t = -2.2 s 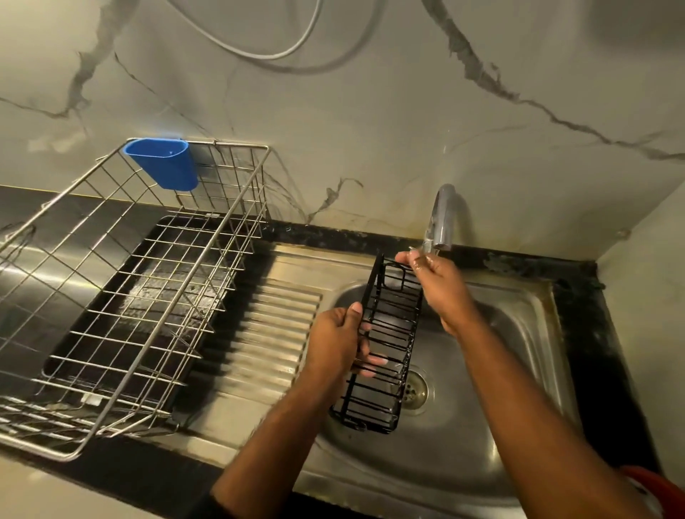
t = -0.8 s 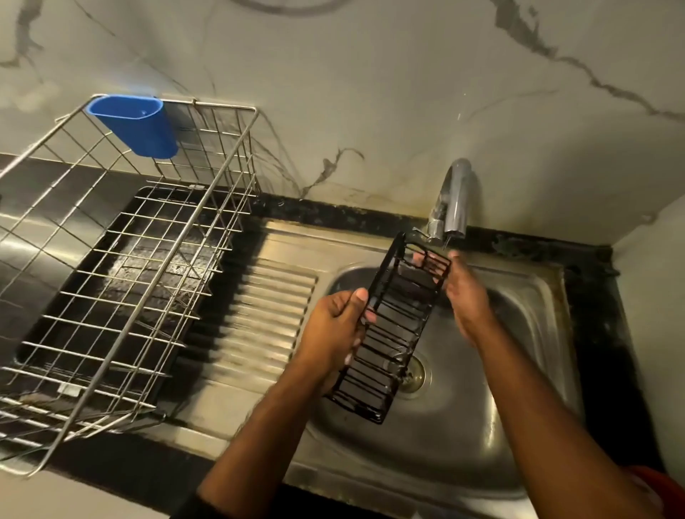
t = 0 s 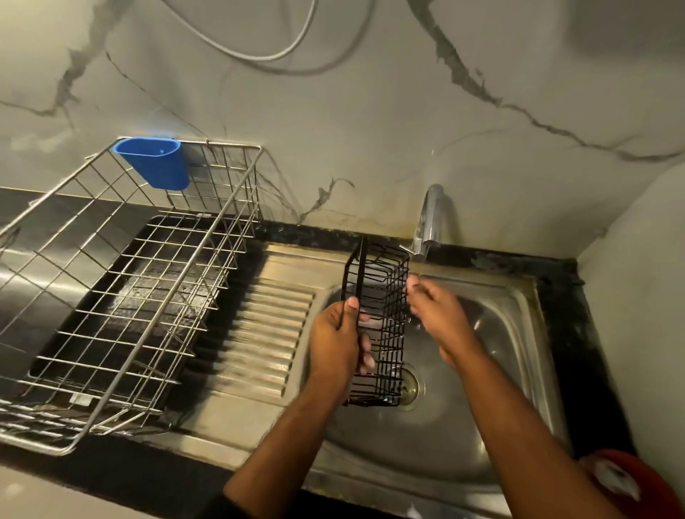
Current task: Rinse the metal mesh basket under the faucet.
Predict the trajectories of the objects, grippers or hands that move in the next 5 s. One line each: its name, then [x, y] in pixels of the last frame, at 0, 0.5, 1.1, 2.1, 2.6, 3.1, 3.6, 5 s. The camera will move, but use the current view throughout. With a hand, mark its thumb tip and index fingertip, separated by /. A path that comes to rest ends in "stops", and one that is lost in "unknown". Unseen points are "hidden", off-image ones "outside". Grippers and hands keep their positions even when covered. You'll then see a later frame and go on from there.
black wire mesh basket: [377, 324] [400, 334] [397, 326] [415, 311] [422, 303] [404, 295] [430, 303] [424, 323]
left hand: [353, 299]/[366, 321] [387, 309]/[400, 325] [380, 315]/[388, 314] [414, 292]/[406, 288] [420, 278]/[413, 275] [411, 275]/[392, 275] [417, 269]/[426, 267] [394, 266]/[388, 277]
right hand: [410, 278]/[403, 273] [411, 303]/[415, 296] [432, 306]/[422, 295] [467, 315]/[471, 308] [459, 318]/[473, 309] [457, 304]/[468, 281] [472, 289]/[491, 282] [439, 266]/[448, 265]

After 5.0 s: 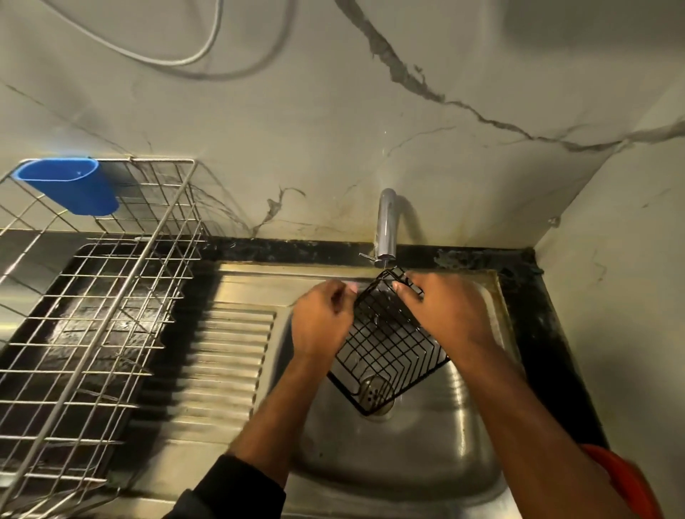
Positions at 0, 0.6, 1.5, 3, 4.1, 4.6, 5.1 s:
black wire mesh basket: [387, 340] [402, 341] [388, 338] [399, 331] [394, 322] [397, 321] [388, 314]
left hand: [351, 283]/[347, 293] [380, 292]/[386, 274] [361, 300]/[364, 290] [358, 308]/[358, 285] [349, 304]/[352, 278] [359, 293]/[357, 276] [347, 293]/[345, 272]
right hand: [396, 280]/[407, 276] [395, 273]/[404, 268] [380, 296]/[394, 273] [426, 277]/[434, 265] [423, 275]/[429, 261] [428, 276]/[433, 262] [421, 271]/[423, 257]

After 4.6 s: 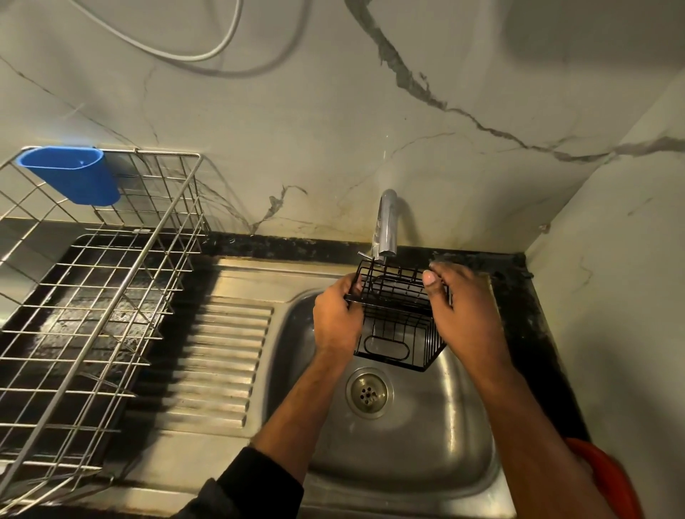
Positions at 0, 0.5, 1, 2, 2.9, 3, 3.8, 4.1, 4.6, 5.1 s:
black wire mesh basket: [396, 316] [387, 309] [379, 306] [368, 307] [360, 305] [358, 305] [367, 308] [367, 308] [361, 310] [360, 310]
left hand: [360, 288]/[357, 272] [348, 288]/[346, 269] [340, 279]/[339, 265] [327, 278]/[325, 265] [315, 282]/[312, 265] [314, 282]/[313, 265] [318, 287]/[315, 269] [319, 284]/[316, 267] [314, 290]/[311, 275] [312, 298]/[303, 273]
right hand: [428, 273]/[432, 261] [421, 267]/[423, 255] [419, 262]/[413, 256] [408, 265]/[403, 260] [401, 272]/[409, 252] [399, 272]/[404, 252] [410, 272]/[407, 264] [412, 270]/[410, 263] [410, 273]/[403, 264] [413, 261]/[401, 254]

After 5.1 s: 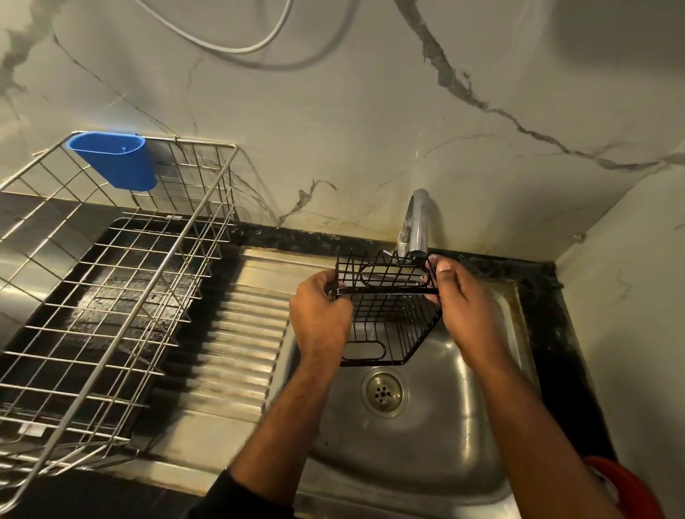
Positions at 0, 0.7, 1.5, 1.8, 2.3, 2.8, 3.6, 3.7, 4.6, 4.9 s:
black wire mesh basket: [386, 308] [383, 310] [377, 303] [378, 304] [378, 307] [375, 305] [377, 310] [376, 313] [369, 307] [363, 318]
left hand: [339, 293]/[331, 268] [343, 287]/[328, 267] [325, 291]/[320, 270] [329, 293]/[324, 271] [324, 295]/[317, 272] [324, 292]/[316, 271] [324, 300]/[316, 276] [323, 303]/[318, 280] [315, 309]/[306, 277] [305, 309]/[303, 291]
right hand: [444, 262]/[431, 254] [442, 259]/[426, 252] [435, 253]/[420, 246] [428, 256]/[414, 251] [432, 265]/[415, 260] [429, 262]/[412, 256] [431, 263]/[418, 256] [430, 262]/[416, 256] [400, 258]/[387, 263] [398, 263]/[384, 253]

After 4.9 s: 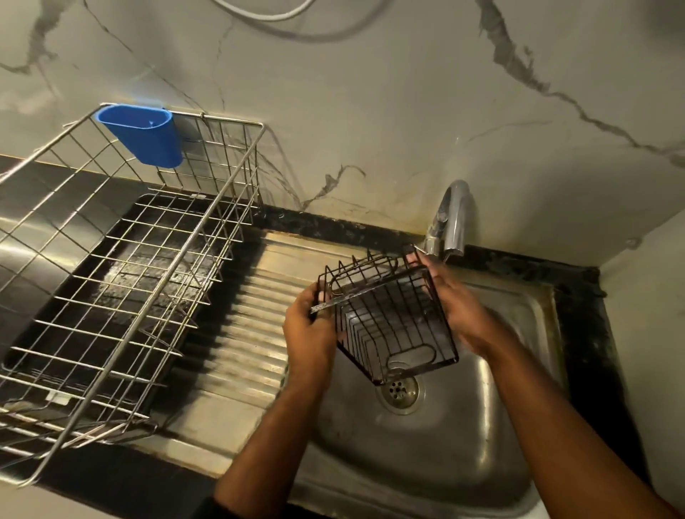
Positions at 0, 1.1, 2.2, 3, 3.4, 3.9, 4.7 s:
black wire mesh basket: [387, 316] [393, 319] [462, 336] [485, 336] [497, 322] [488, 302] [524, 304]
left hand: [327, 301]/[326, 282] [341, 288]/[338, 292] [430, 327]/[415, 297] [439, 296]/[447, 298] [436, 316]/[448, 313] [435, 284]/[448, 284] [433, 313]/[437, 298]
right hand: [430, 261]/[415, 248] [465, 279]/[439, 319] [512, 327]/[520, 299] [505, 379]/[549, 351] [503, 363]/[565, 358] [464, 354]/[468, 347] [480, 366]/[484, 360]

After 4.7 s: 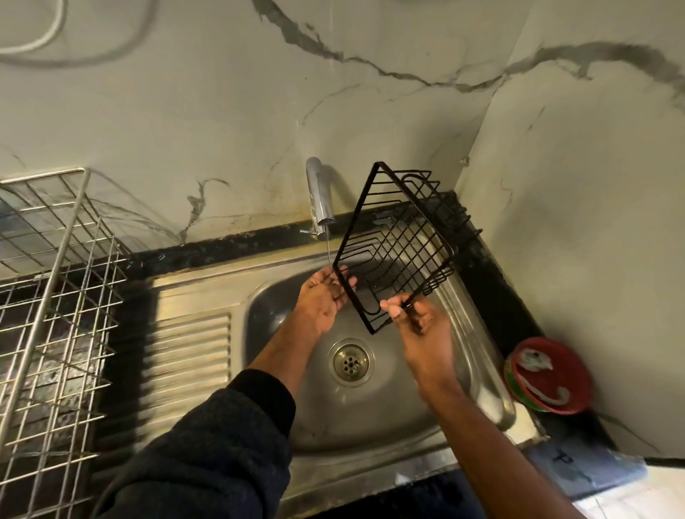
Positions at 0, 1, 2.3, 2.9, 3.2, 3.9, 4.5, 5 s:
black wire mesh basket: [405, 242] [362, 290] [350, 359] [359, 336] [357, 331] [329, 326] [326, 313] [340, 327]
left hand: [343, 284]/[342, 269] [280, 309]/[284, 316] [266, 357]/[285, 386] [288, 365]/[298, 398] [289, 355]/[292, 395] [284, 370]/[285, 369] [296, 359]/[295, 353] [307, 360]/[301, 347]
right hand: [389, 308]/[390, 301] [388, 318]/[385, 309] [397, 296]/[391, 315] [410, 299]/[400, 303] [405, 302]/[396, 293] [379, 301]/[366, 289] [376, 298]/[368, 288] [386, 298]/[376, 307]

